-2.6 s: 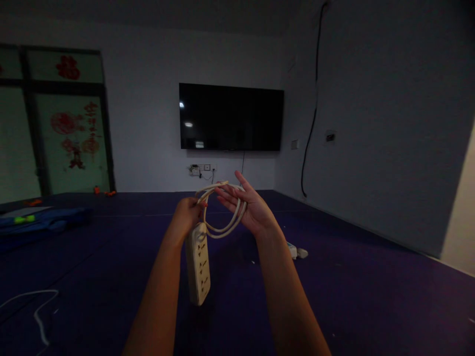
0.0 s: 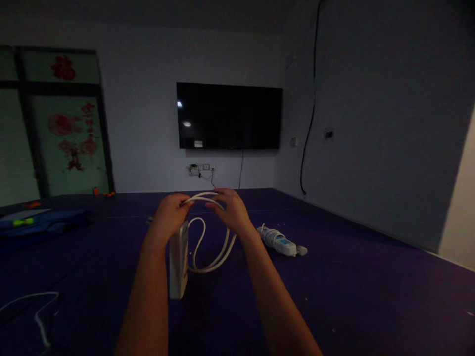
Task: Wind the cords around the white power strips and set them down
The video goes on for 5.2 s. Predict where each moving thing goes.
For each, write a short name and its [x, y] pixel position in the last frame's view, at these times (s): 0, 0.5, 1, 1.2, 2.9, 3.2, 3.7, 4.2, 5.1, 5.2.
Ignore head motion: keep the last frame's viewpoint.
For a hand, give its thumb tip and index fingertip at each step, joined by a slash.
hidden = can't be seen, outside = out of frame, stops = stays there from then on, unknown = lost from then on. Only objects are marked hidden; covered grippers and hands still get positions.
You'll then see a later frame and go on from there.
white power strip with red switch and cord: [179, 259] [184, 254] [195, 235] [195, 233] [137, 217] [171, 232] [199, 244] [211, 240] [229, 189] [226, 188]
left hand: [194, 203]/[194, 212] [196, 200]/[197, 199] [205, 191]/[157, 176] [201, 190]/[182, 189] [71, 191]/[82, 206] [146, 176]/[150, 192] [197, 181]/[196, 197] [207, 182]/[204, 195] [222, 215]/[213, 196] [219, 212]/[210, 195]
right hand: [206, 204]/[206, 204] [212, 195]/[210, 205] [229, 183]/[220, 198] [232, 181]/[224, 194] unknown

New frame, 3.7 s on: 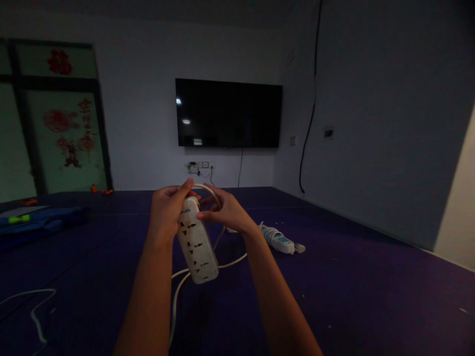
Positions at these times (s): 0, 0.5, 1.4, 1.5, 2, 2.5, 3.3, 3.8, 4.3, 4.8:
white power strip with red switch and cord: [197, 242] [209, 238] [228, 187] [225, 186] [200, 183] [202, 184] [202, 186] [207, 187] [211, 182] [208, 180]
left hand: [195, 179]/[194, 195] [205, 180]/[203, 192] [221, 213]/[211, 194] [217, 210]/[209, 193] [188, 204]/[181, 181] [187, 202]/[184, 178] [183, 202]/[184, 178] [188, 203]/[190, 179] [198, 204]/[191, 179] [198, 202]/[188, 177]
right hand: [197, 218]/[199, 187] [204, 216]/[204, 211] [243, 181]/[242, 184] [241, 181]/[240, 185] [244, 177]/[235, 184] [249, 177]/[239, 187] [254, 177]/[250, 186] [257, 180]/[249, 187] [254, 184]/[243, 182] [230, 198]/[238, 185]

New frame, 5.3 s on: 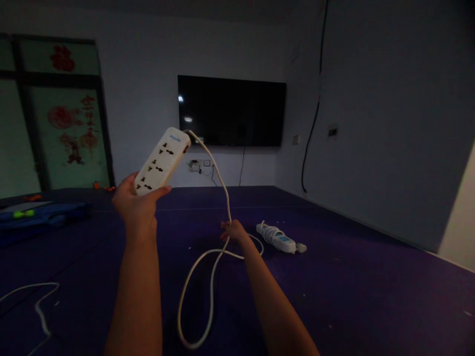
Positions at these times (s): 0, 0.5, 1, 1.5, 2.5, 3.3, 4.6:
white power strip with red switch and cord: [162, 162] [124, 166] [166, 161] [211, 182] [174, 156] [208, 168] [209, 170]
left hand: [171, 185]/[145, 171] [144, 184]/[119, 180] [177, 183]/[153, 172] [213, 195]/[206, 197] [183, 178]/[164, 172] [209, 190]/[194, 179] [207, 192]/[194, 176]
right hand: [219, 223]/[220, 226] [214, 224]/[221, 232] [223, 213]/[220, 221] [226, 197]/[227, 191] [216, 214]/[214, 223] [232, 194]/[230, 187] [220, 197]/[218, 206]

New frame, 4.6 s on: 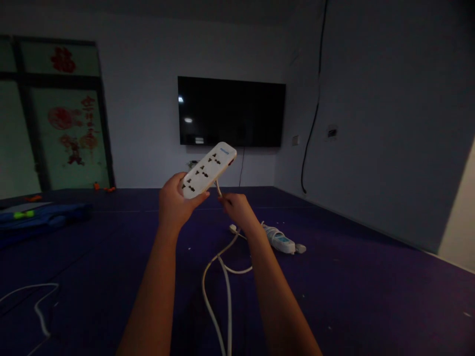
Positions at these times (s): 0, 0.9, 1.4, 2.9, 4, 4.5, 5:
white power strip with red switch and cord: [208, 171] [204, 206] [229, 221] [192, 204] [210, 182] [173, 178] [195, 191]
left hand: [207, 193]/[193, 177] [181, 214]/[196, 201] [206, 231]/[217, 209] [169, 208]/[183, 192] [198, 202]/[189, 180] [164, 195]/[156, 178] [180, 202]/[185, 186]
right hand: [219, 198]/[217, 207] [220, 199]/[231, 202] [236, 198]/[238, 201] [217, 206]/[212, 202] [219, 211]/[217, 201] [214, 214]/[206, 214] [199, 207]/[201, 212]

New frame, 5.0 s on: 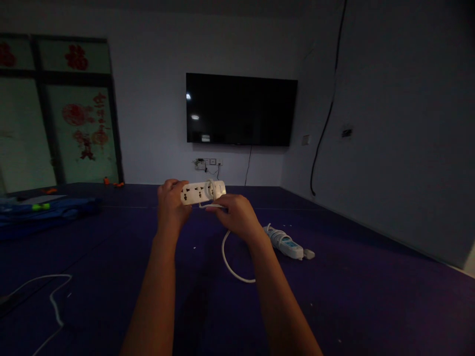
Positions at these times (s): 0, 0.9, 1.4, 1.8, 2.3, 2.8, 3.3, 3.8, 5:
white power strip with red switch and cord: [203, 192] [220, 227] [222, 203] [210, 189] [218, 183] [221, 184] [225, 182] [225, 182] [220, 209]
left hand: [187, 203]/[192, 186] [195, 222]/[216, 206] [201, 212]/[204, 187] [195, 202]/[192, 179] [203, 198]/[198, 178] [208, 201]/[205, 179] [220, 197]/[209, 177] [220, 199]/[207, 177] [215, 216]/[215, 198]
right hand: [206, 209]/[208, 214] [226, 201]/[229, 201] [233, 198]/[229, 196] [225, 201]/[227, 204] [222, 201]/[220, 205] unknown

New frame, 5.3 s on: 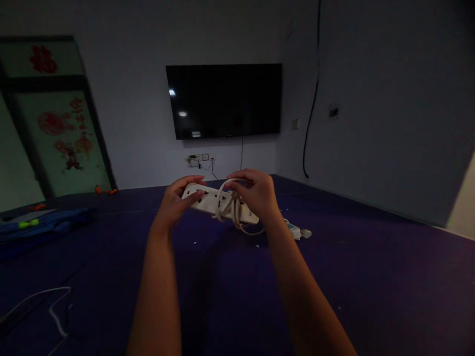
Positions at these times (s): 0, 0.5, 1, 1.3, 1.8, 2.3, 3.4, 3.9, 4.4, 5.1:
white power strip with red switch and cord: [220, 204] [219, 209] [213, 206] [211, 203] [208, 201] [205, 200] [203, 193] [153, 192] [162, 192] [169, 193]
left hand: [205, 193]/[204, 180] [202, 178]/[203, 177] [186, 178]/[187, 178] [181, 178]/[185, 176] [175, 177]/[178, 175] [171, 176]/[177, 172] [168, 185]/[171, 178] [97, 202]/[100, 199] [143, 177]/[145, 174] [155, 189]/[141, 181]
right hand: [225, 183]/[226, 181] [217, 182]/[217, 181] [229, 182]/[230, 181] [228, 182]/[228, 182] [221, 184]/[220, 186] [219, 182]/[216, 185] [216, 191]/[214, 190] [189, 217]/[180, 205] [189, 219]/[183, 218] [206, 218]/[186, 214]

